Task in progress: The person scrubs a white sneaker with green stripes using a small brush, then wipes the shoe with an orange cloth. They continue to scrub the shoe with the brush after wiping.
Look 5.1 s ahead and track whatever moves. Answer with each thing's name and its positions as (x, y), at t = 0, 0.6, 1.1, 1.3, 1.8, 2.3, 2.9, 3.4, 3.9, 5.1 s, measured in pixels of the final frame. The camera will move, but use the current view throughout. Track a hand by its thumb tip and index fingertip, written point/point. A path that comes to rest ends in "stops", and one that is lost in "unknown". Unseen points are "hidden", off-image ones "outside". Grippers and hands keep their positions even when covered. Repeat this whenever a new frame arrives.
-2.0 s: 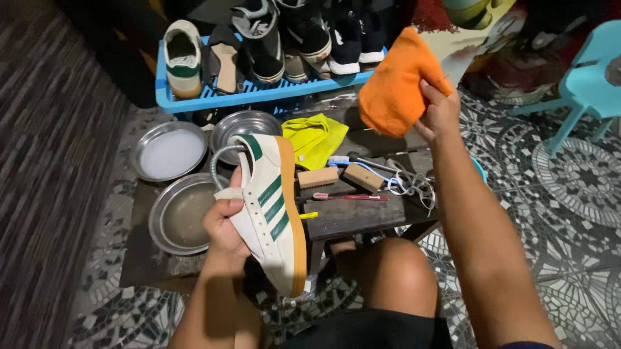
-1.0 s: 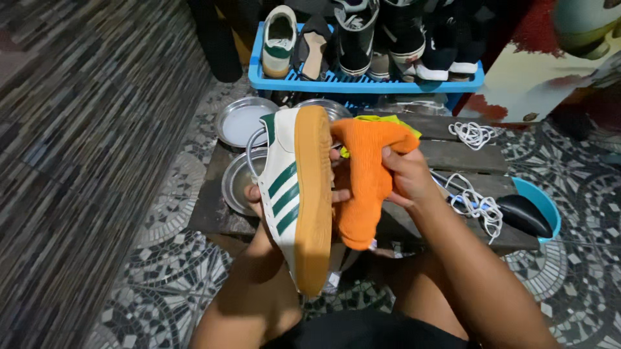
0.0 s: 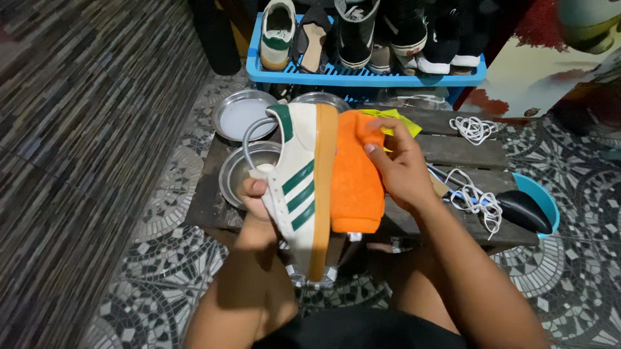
white sneaker with green stripes: (302, 190) (290, 186) (295, 190) (307, 191) (296, 185) (303, 189) (313, 207) (298, 217) (313, 136) (287, 155)
orange cloth: (357, 173) (360, 161) (363, 174) (363, 173) (365, 165) (385, 157) (338, 182) (366, 205) (379, 160) (346, 168)
left hand: (265, 193)/(284, 159) (250, 189)/(300, 129) (259, 192)/(295, 145) (269, 194)/(288, 165) (256, 178)/(302, 139) (272, 156)/(287, 131) (308, 169)/(313, 140) (307, 161)/(336, 193) (235, 156)/(316, 155) (295, 160)/(291, 180)
right hand: (370, 144)/(372, 124) (356, 166)/(349, 148) (370, 163)/(366, 170) (387, 167)/(366, 163) (365, 183)/(373, 141) (375, 176)/(385, 142) (345, 206)/(324, 168) (352, 206)/(352, 188) (383, 138)/(391, 122) (342, 147)/(362, 120)

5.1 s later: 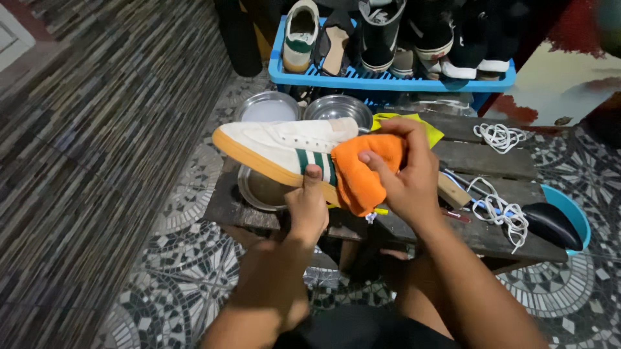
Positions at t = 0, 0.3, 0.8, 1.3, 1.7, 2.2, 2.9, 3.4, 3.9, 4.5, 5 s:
white sneaker with green stripes: (306, 157) (304, 159) (312, 163) (317, 161) (307, 158) (298, 153) (287, 155) (295, 155) (302, 154) (295, 154) (291, 163)
orange cloth: (365, 172) (355, 184) (354, 196) (356, 201) (351, 201) (345, 186) (354, 186) (343, 196) (348, 190) (342, 185) (341, 194)
left hand: (314, 162)/(308, 181) (314, 171)/(299, 176) (334, 174)/(307, 157) (343, 175)/(297, 152) (336, 166)/(295, 144) (321, 157)/(294, 149) (306, 155)/(284, 152) (319, 161)/(293, 144) (325, 164)/(277, 145) (310, 167)/(284, 151) (319, 172)/(299, 154)
right hand: (362, 151)/(383, 124) (348, 178)/(357, 148) (348, 160)/(359, 172) (361, 144)/(365, 179) (352, 149)/(358, 172) (336, 172)/(340, 149) (346, 193)/(349, 160) (328, 170)/(343, 172) (365, 135)/(354, 170) (325, 180)/(344, 152) (331, 165)/(348, 178)

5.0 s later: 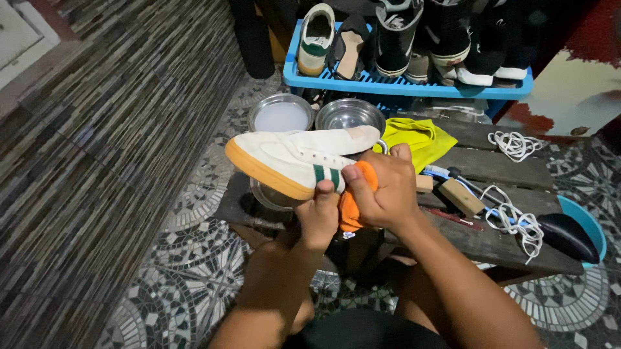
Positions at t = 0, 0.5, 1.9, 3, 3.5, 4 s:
white sneaker with green stripes: (306, 165) (315, 165) (315, 154) (303, 156) stops
orange cloth: (355, 198) (358, 207) (357, 210) (389, 200) (349, 200) (353, 209)
left hand: (333, 174)/(313, 156) (341, 183)/(321, 161) (341, 173)/(294, 145) (322, 161)/(295, 149) (329, 170)/(297, 153) (331, 171)/(303, 151)
right hand: (346, 168)/(363, 182) (372, 155)/(371, 189) (359, 157)/(361, 182) (409, 147)/(378, 145) (341, 165)/(346, 167) (347, 155)/(354, 172)

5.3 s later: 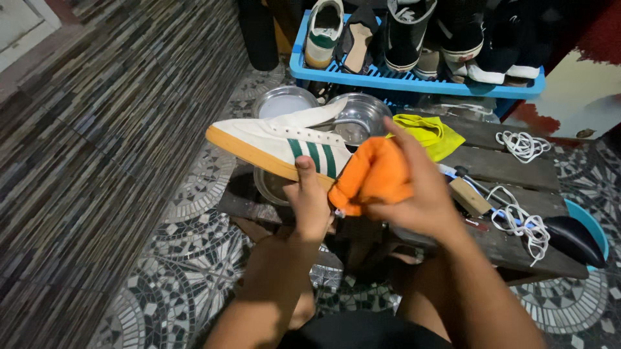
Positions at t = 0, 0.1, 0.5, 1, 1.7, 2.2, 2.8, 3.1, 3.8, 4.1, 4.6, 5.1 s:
white sneaker with green stripes: (297, 152) (295, 151) (301, 150) (294, 151) (311, 154) (322, 162) (316, 152) (313, 145) (288, 143) (295, 147) (305, 151) (308, 161)
orange cloth: (373, 174) (395, 167) (368, 181) (360, 189) (361, 191) (366, 198) (362, 197) (358, 195) (453, 158) (448, 169) (427, 151) (441, 149)
left hand: (302, 157)/(291, 148) (300, 154)/(299, 192) (316, 163)/(314, 191) (302, 172)/(313, 173) (331, 169)/(331, 178) (353, 186)/(347, 172) (349, 177)/(312, 147) (338, 175)/(308, 151) (276, 146)/(283, 145) (278, 146)/(292, 128) (276, 147)/(292, 124) (310, 153)/(343, 144)
right hand: (369, 206)/(386, 121) (395, 187)/(410, 132) (371, 191)/(364, 138) (354, 195)/(356, 154) (368, 182)/(364, 160) (371, 144)/(377, 181) (367, 149)/(367, 170) (357, 154)/(357, 162) (461, 137)/(463, 146) (451, 160)/(459, 163) (437, 136)/(468, 114) (352, 164)/(369, 126)

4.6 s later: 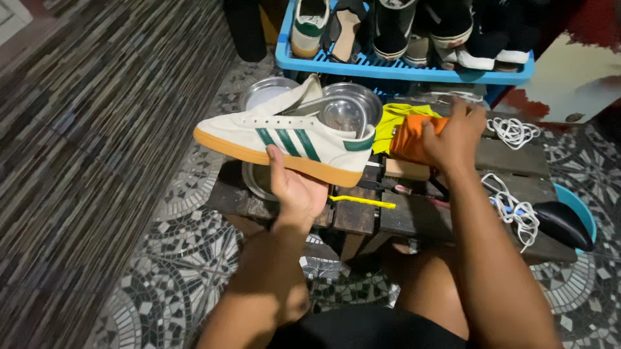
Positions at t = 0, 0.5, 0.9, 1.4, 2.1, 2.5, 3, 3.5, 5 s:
white sneaker with green stripes: (289, 144) (292, 154) (291, 153) (305, 153) (276, 140) (247, 145) (271, 142) (258, 138) (323, 145)
orange cloth: (415, 139) (426, 137) stops
small wooden scrub brush: (407, 170) (407, 170) (407, 170) (407, 170) (407, 170) (399, 167) (396, 165) (379, 117) (444, 130)
left hand: (258, 141)/(276, 116) (292, 147)/(328, 136) (292, 158)/(317, 144) (321, 155)/(331, 159) (261, 129)/(291, 112) (223, 145)/(239, 121) (256, 139)/(272, 117) (252, 129)/(266, 117) (328, 134)/(336, 125)
right hand: (425, 123)/(455, 100) (337, 156)/(352, 116) (359, 139)/(346, 127) (351, 137)/(352, 132) (359, 146)/(354, 125) (373, 171)/(374, 162) (408, 178)/(404, 157) (383, 132)/(396, 115) (435, 129)/(441, 141)

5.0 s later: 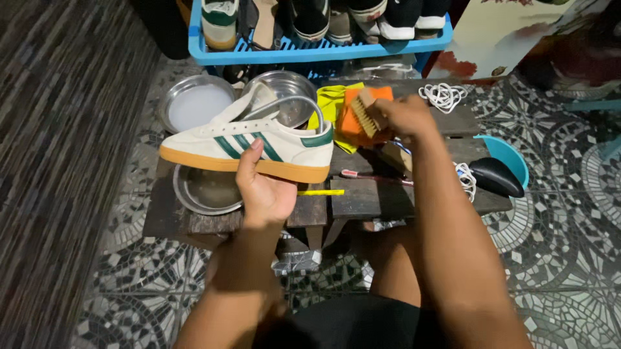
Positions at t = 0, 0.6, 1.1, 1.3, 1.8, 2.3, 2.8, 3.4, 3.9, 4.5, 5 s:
white sneaker with green stripes: (252, 147) (236, 149) (187, 154) (177, 159) (172, 158) (177, 159) (177, 158) (178, 156) (182, 156) (189, 156) (206, 150)
orange cloth: (361, 118) (397, 142) (419, 136) stops
small wooden scrub brush: (368, 112) (415, 122) (287, 77) (276, 88) (274, 92) (277, 95) (282, 61) (280, 62) (291, 78) (333, 84) (330, 118)
left hand: (253, 136)/(264, 122) (232, 137)/(244, 123) (188, 147)/(200, 137) (182, 147)/(188, 143) (177, 141)/(191, 148) (181, 145)/(188, 154) (179, 144)/(183, 156) (177, 142)/(182, 152) (180, 143)/(191, 152) (178, 145)/(199, 148) (192, 138)/(216, 142)
right hand: (368, 107)/(377, 118) (422, 110)/(434, 121) (292, 89)/(296, 77) (284, 97)/(285, 82) (281, 101)/(287, 95) (282, 104)/(285, 90) (281, 55)/(283, 58) (291, 50)/(290, 61) (283, 86)/(298, 87) (340, 92)/(348, 92) (340, 124)/(340, 112)

